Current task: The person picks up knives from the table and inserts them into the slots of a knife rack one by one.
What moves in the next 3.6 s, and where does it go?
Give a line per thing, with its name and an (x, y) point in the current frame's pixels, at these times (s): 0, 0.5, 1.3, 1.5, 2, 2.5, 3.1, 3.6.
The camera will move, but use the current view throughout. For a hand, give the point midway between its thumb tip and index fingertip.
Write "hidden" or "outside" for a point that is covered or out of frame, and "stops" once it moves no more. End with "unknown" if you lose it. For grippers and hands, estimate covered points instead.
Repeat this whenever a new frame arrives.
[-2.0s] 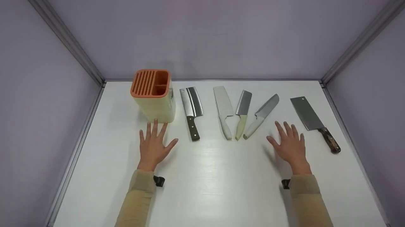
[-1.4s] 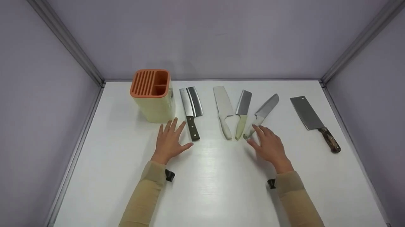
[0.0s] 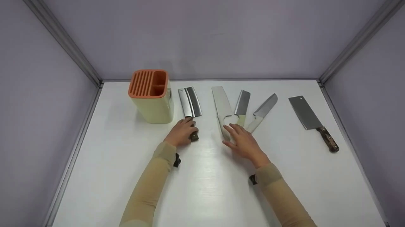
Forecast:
shiny steel cleaver with dark wooden handle: (190, 110) (190, 111) (196, 112) (194, 111) (191, 109) (191, 102) (182, 108) (174, 100)
left hand: (195, 134) (196, 132) (213, 127) (215, 126) (213, 117) (200, 100) (184, 91) (170, 79)
right hand: (224, 133) (224, 133) (226, 128) (226, 128) (225, 126) (219, 121) (208, 120) (202, 118)

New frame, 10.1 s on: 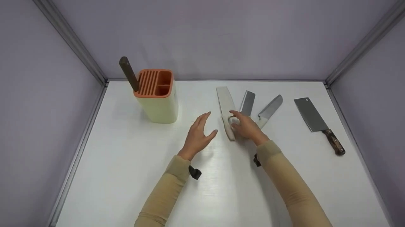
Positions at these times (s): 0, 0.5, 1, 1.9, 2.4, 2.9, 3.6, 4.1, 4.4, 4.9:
all-white kitchen knife: (227, 110) (227, 110) (227, 110) (224, 101) (221, 107) (212, 100) (213, 109) (212, 112) (211, 112) (205, 113)
left hand: (214, 120) (216, 124) (216, 126) (215, 119) (217, 110) (213, 96) (213, 91) (215, 90) (213, 89) (207, 88)
right hand: (231, 117) (228, 118) (223, 124) (222, 112) (221, 100) (215, 98) (214, 102) (213, 105) (211, 106) (207, 113)

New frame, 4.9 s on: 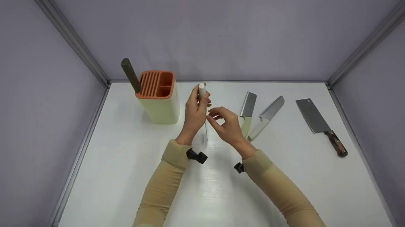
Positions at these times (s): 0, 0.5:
all-white kitchen knife: (206, 114) (194, 113)
left hand: (208, 89) (196, 86)

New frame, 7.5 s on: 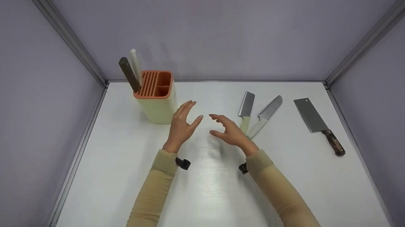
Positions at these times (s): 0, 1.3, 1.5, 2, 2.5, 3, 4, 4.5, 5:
small cleaver with pale green handle: (246, 114) (246, 114) (246, 114) (244, 112) (241, 112) (238, 112) (225, 111) (226, 112) (222, 116)
left hand: (200, 108) (223, 129) (224, 130) (227, 133) (226, 133) (225, 128) (225, 108) (224, 106) (224, 104)
right hand: (210, 122) (243, 121) (244, 123) (242, 125) (238, 124) (231, 122) (226, 112) (223, 112) (220, 114)

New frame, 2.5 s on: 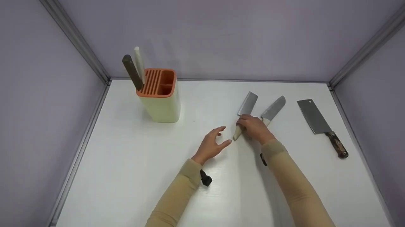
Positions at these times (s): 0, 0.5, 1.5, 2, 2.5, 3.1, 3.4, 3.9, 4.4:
small cleaver with pale green handle: (244, 112) (241, 112) (228, 111) (229, 113) (225, 116) (221, 117) (219, 118) (212, 118) (198, 99)
left hand: (228, 133) (227, 127) (228, 108) (228, 106) (227, 104) (224, 104) (221, 102) (214, 99) (201, 94)
right hand: (241, 124) (233, 122) (229, 111) (226, 111) (223, 113) (220, 113) (219, 114) (217, 118) (213, 123)

